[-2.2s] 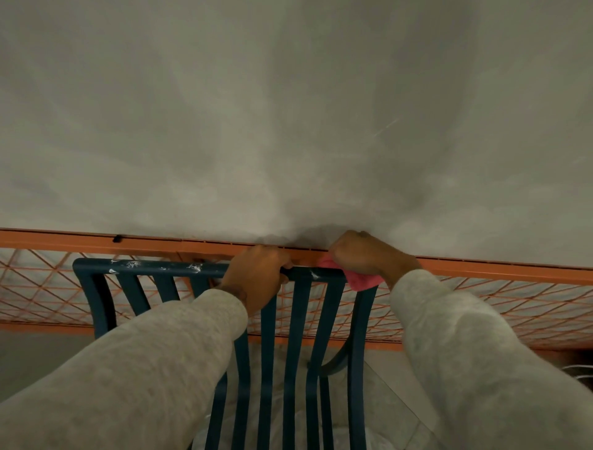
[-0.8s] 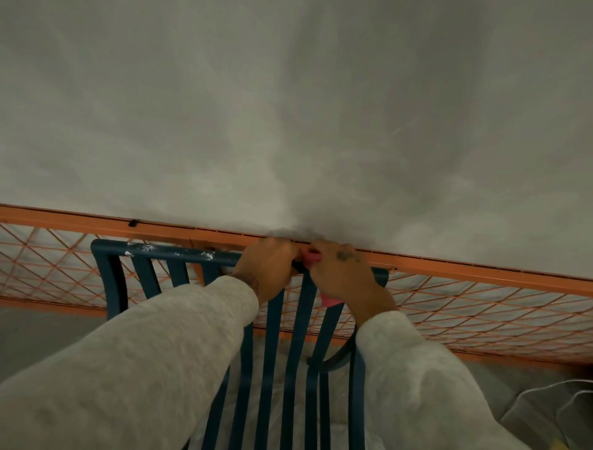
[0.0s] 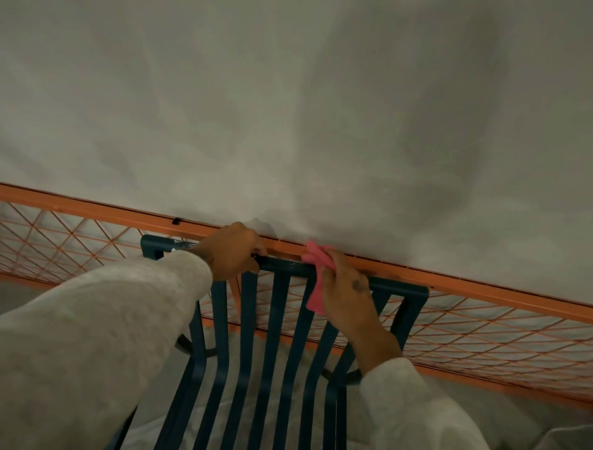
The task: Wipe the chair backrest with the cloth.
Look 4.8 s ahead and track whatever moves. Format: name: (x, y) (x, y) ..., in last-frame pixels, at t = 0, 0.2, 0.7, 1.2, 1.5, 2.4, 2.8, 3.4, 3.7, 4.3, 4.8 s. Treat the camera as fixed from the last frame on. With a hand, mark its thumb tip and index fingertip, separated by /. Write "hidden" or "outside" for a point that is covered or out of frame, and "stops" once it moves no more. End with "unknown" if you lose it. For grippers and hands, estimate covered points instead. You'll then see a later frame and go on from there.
pink cleaning cloth: (318, 272) (282, 256) (283, 256) (306, 260) (309, 265) (347, 276) (259, 274) (269, 259) (236, 256) (239, 254) (259, 276)
left hand: (259, 267)/(267, 261) (257, 268)/(263, 263) (259, 267)/(264, 261) (259, 269)/(264, 257) (259, 268)/(264, 258) (255, 272)/(265, 257) (190, 260)/(198, 255) (190, 250)/(201, 247) (191, 250)/(198, 248) (192, 248)/(201, 243) (155, 248)/(166, 244)
right hand: (318, 262)/(311, 243) (283, 288)/(277, 244) (286, 292)/(280, 247) (310, 294)/(301, 252) (318, 292)/(306, 247) (351, 285)/(340, 258) (257, 252)/(264, 232) (261, 284)/(264, 241) (245, 280)/(238, 236) (245, 284)/(234, 234) (258, 257)/(260, 236)

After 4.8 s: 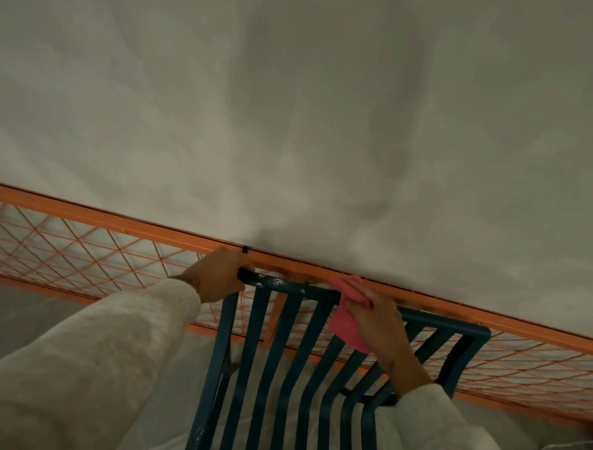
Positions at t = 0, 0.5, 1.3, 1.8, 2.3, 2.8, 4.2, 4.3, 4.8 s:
pink cleaning cloth: (347, 315) (290, 287) (343, 302) (320, 298) (279, 285) (286, 293) (296, 299) (279, 296) (226, 272)
left hand: (244, 282)/(253, 278) (240, 283)/(249, 275) (240, 283)/(250, 276) (239, 283)/(250, 275) (237, 283)/(250, 272) (231, 284)/(240, 271) (230, 289)/(237, 269) (230, 287)/(236, 269) (224, 281)/(233, 270)
right hand: (347, 297)/(344, 275) (293, 306)/(293, 267) (346, 311)/(340, 278) (319, 312)/(314, 273) (268, 266)/(272, 253) (286, 306)/(283, 267) (291, 297)/(287, 273) (276, 297)/(273, 276) (230, 283)/(223, 265)

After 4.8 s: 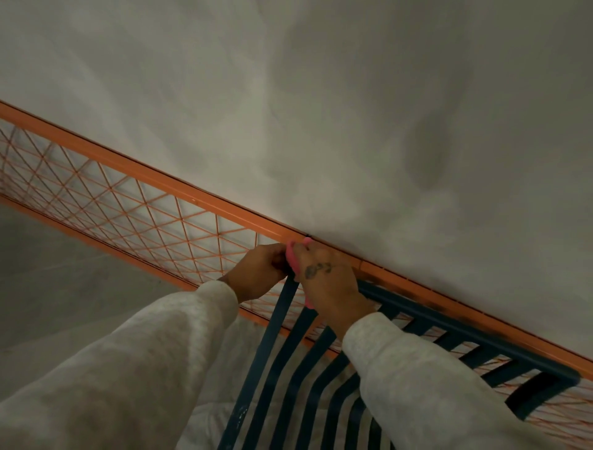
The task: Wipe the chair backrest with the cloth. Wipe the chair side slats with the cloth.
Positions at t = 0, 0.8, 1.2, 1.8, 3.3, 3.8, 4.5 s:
pink cleaning cloth: (294, 258) (295, 280) (319, 270) (387, 319) outside outside outside
left hand: (291, 267)/(300, 257) (276, 289)/(296, 271) (271, 288)/(293, 264) (299, 274)/(301, 265) outside outside unknown
right hand: (296, 270)/(292, 250) (287, 275)/(281, 254) (308, 245)/(312, 227) (380, 291)/(382, 275) outside outside outside

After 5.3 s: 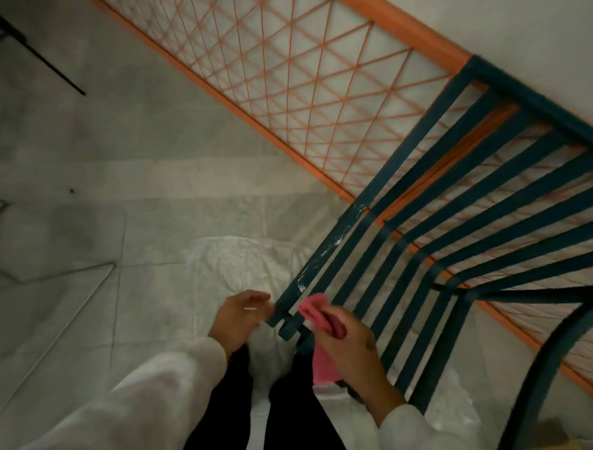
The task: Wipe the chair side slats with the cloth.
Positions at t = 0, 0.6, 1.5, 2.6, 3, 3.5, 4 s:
pink cleaning cloth: (322, 329) (304, 281) (300, 294) (322, 264) (324, 254) (331, 248) (399, 190)
left hand: (277, 309)/(273, 302) (283, 313)/(289, 296) (285, 314)/(291, 295) (306, 278)/(314, 264) (306, 278)/(313, 266) (308, 277)/(314, 267) (327, 249)/(332, 236)
right hand: (313, 330)/(311, 311) (315, 310)/(303, 274) (307, 304)/(296, 290) (321, 276)/(315, 254) (326, 267)/(315, 247) (331, 259)/(323, 240) (396, 187)/(397, 164)

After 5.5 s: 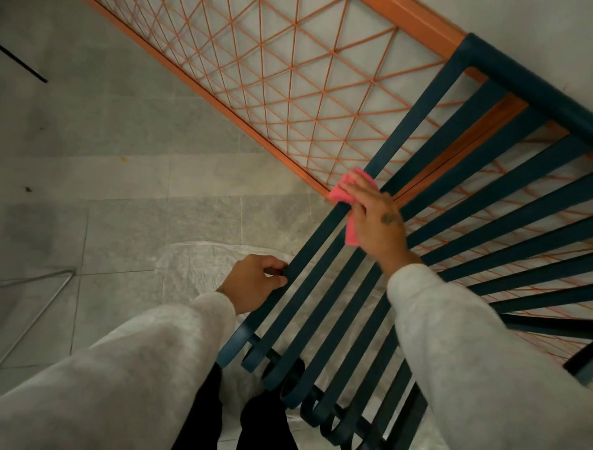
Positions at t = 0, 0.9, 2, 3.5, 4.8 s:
pink cleaning cloth: (350, 195) (286, 290) (218, 346) (305, 263) hidden
left hand: (285, 277)/(289, 265) (234, 344)/(246, 324) (182, 358)/(205, 341) (296, 263)/(296, 254) unknown
right hand: (351, 203)/(341, 181) (282, 276)/(265, 281) (209, 384)/(205, 359) (301, 259)/(287, 243) unknown

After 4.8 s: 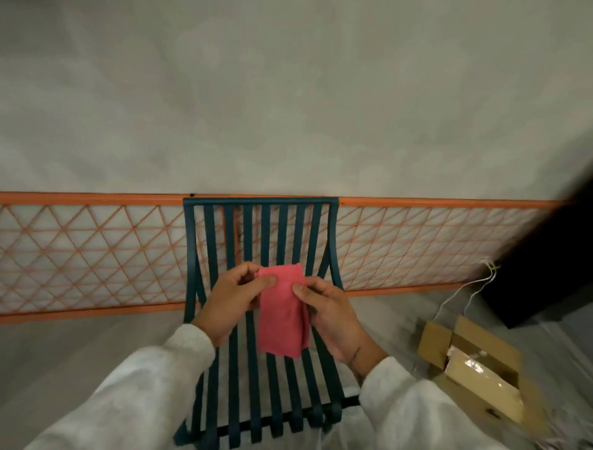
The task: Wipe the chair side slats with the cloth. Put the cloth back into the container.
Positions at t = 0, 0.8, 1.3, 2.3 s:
pink cleaning cloth: (282, 309) (459, 383) (418, 420) (356, 417)
left hand: (275, 278)/(275, 280) (457, 381)/(445, 376) (418, 418)/(405, 411) (359, 424)/(357, 411)
right hand: (293, 287)/(288, 286) (461, 363)/(453, 359) (423, 419)/(415, 401) (360, 423)/(352, 417)

